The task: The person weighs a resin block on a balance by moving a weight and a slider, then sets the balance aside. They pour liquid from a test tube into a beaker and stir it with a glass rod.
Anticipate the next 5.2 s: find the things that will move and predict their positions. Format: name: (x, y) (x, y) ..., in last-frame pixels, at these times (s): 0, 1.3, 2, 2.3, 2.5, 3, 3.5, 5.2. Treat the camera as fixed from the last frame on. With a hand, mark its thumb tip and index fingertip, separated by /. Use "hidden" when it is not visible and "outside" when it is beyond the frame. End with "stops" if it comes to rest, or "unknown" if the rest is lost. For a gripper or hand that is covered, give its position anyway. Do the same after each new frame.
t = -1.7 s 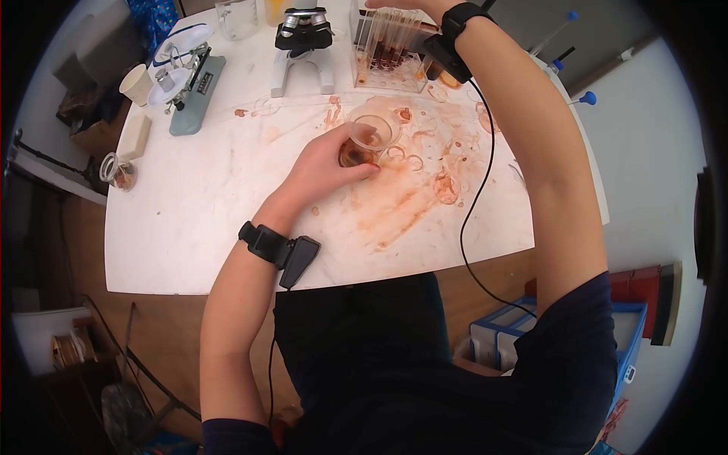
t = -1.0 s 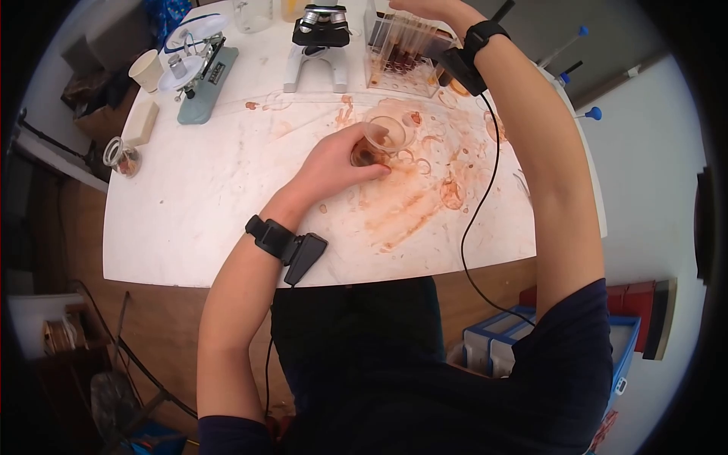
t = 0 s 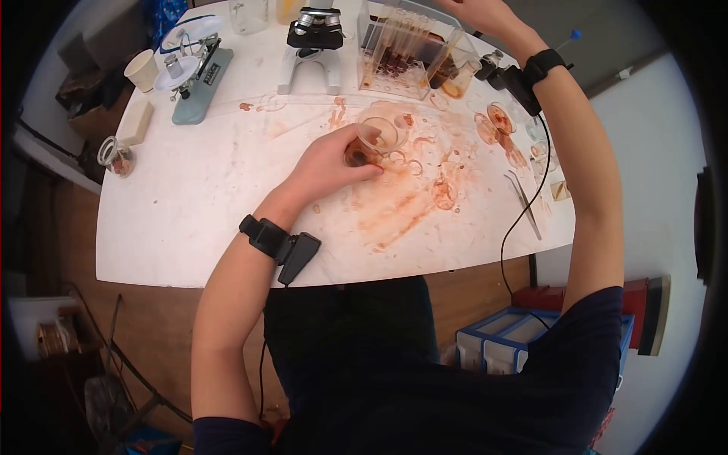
empty glass test tube: (445, 49) (377, 44) stops
right hand: (441, 4)/(454, 3) outside (377, 6)/outside (379, 12)/outside (378, 10)/outside (380, 14)/(382, 3) (382, 20)/(383, 4) unknown

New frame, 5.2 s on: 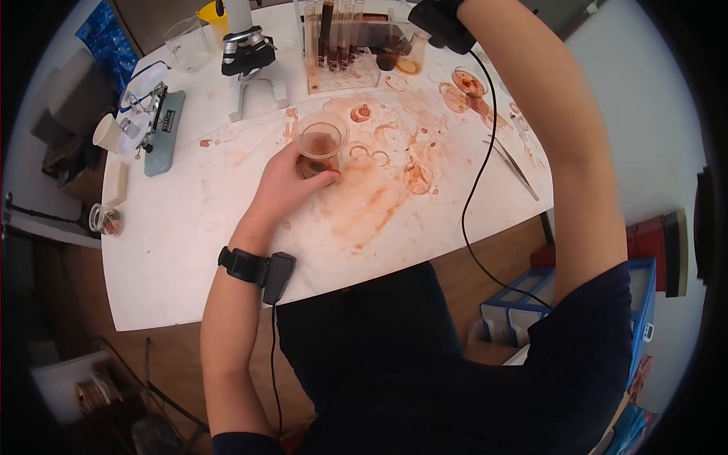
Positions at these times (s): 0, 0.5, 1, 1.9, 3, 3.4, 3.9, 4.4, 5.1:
glass conical flask with funnel: hidden (316, 155) (297, 142) (282, 135) (291, 137) (293, 140) stops
glass test tube for dark brown liquid: hidden (376, 51) (359, 104) (327, 92) (344, 74) (342, 81) (342, 84) stops

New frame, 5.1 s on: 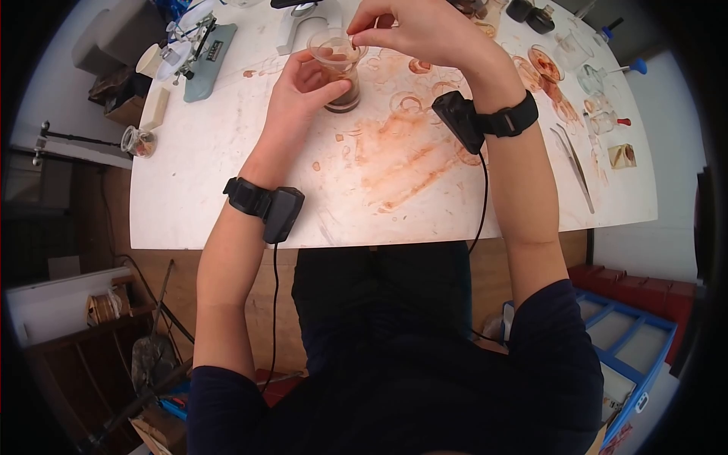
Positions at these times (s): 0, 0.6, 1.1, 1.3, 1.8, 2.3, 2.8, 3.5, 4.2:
glass test tube for dark brown liquid: (392, 25) (460, 29) (451, 17) (449, 10) (446, 13) (457, 18) (460, 18) (443, 25) outside
left hand: (346, 84)/(332, 51) (348, 87)/(335, 53) (352, 93)/(336, 57) stops
right hand: (361, 36)/(359, 26) (370, 42)/(367, 39) (365, 63)/(375, 58) (365, 60)/(370, 60) (378, 56)/(371, 55) (376, 64)/(376, 60) (372, 62)/(386, 66) (382, 21)/(366, 13) outside

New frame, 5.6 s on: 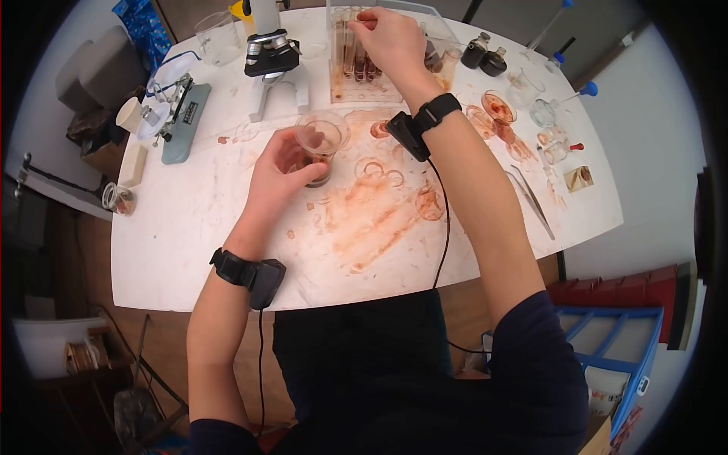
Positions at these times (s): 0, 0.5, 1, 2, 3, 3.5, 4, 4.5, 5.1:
glass conical flask with funnel: (317, 155) (317, 154) (316, 154) (316, 153) (310, 150) (312, 151) (314, 152) (300, 147) (299, 148)
glass test tube for dark brown liquid: (351, 48) (405, 36) (398, 37) (389, 39) hidden hidden hidden hidden hidden
glass test tube for red liquid: (365, 52) (365, 52) (365, 52) (365, 52) outside (310, 60) (348, 71) (348, 80) (347, 94)
left hand: (323, 166)/(309, 130) (324, 165)/(311, 129) (323, 164)/(310, 130) (323, 164)/(310, 129) (316, 157)/(305, 127) (316, 158)/(307, 126) (320, 161)/(309, 126) (297, 141)/(294, 119) (298, 142)/(294, 115)
right hand: (351, 24)/(361, 18) (413, 12)/(422, 12) (405, 13)/(413, 12) (393, 21)/(393, 8) outside outside (342, 17)/(332, 9) (312, 79)/(305, 67) (315, 98)/(306, 85)

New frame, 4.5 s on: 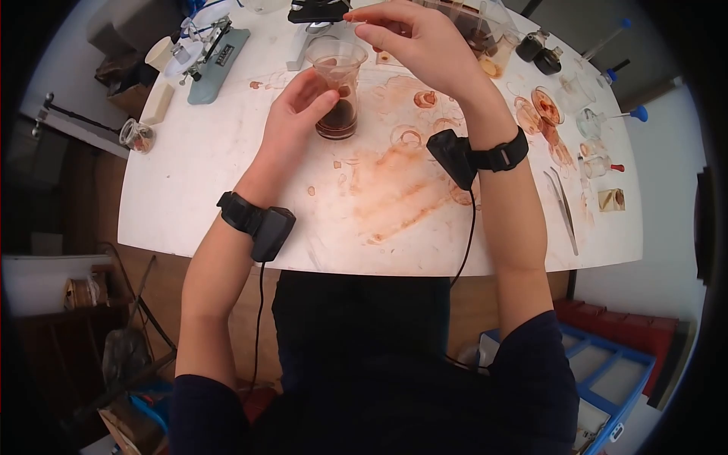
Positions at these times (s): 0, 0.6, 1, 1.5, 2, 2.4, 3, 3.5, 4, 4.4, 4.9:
glass conical flask with funnel: (337, 99) (335, 100) (336, 101) (336, 99) (337, 100) (342, 105) (346, 112) stops
glass test tube for red liquid: (404, 31) (400, 47) (406, 48) (407, 45) (412, 44) (428, 32) (434, 28) stops
left hand: (335, 91)/(335, 70) (336, 92)/(335, 66) (337, 93)/(334, 66) (337, 94)/(335, 68) (338, 96)/(336, 66) (343, 101)/(342, 68) (349, 109)/(348, 78) (349, 108)/(347, 77) unknown
right hand: (362, 27)/(355, 15) (362, 47)/(354, 33) (366, 49)/(362, 38) (367, 47)/(365, 35) (371, 52)/(365, 42) (379, 56)/(360, 47) (368, 82)/(364, 77) stops

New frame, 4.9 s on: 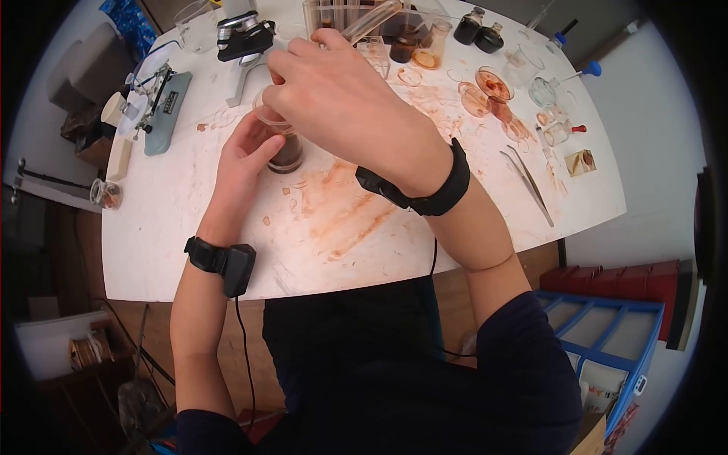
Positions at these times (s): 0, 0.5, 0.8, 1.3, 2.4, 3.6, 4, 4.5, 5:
glass test tube for red liquid: (347, 39) (347, 41) (346, 39) (336, 37) (381, 15) (367, 16) stops
right hand: (286, 108)/(288, 107) (286, 106)/(289, 107) (287, 109)/(289, 106) (288, 112)/(288, 109) outside outside outside outside outside

